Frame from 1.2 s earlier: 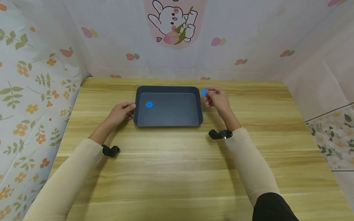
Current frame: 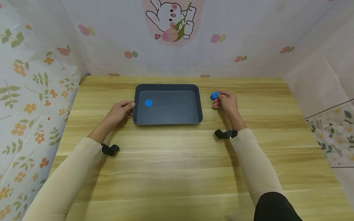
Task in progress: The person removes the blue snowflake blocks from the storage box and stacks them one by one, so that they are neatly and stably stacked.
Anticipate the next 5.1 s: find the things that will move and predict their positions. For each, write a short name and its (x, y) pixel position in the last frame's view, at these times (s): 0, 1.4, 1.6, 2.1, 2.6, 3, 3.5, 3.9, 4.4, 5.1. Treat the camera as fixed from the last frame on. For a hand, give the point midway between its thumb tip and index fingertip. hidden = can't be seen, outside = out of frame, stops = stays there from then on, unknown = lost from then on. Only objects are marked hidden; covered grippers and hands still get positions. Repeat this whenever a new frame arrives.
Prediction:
right hand: (220, 92) (211, 82) (205, 81) (189, 83) (174, 89) (164, 93) (153, 98) (149, 101) (149, 104) (151, 104)

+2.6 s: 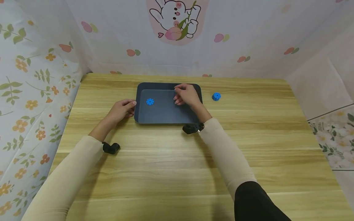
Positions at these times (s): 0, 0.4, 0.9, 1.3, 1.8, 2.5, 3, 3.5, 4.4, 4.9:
blue snowflake block: (150, 102) (150, 102) (150, 102) (150, 102) (150, 102) (150, 104) (162, 100) (181, 97) (211, 91) (219, 94)
right hand: (176, 88) (165, 92) (155, 97) (150, 100) (150, 102) (153, 103) (164, 98) (182, 95) (213, 89) (223, 91)

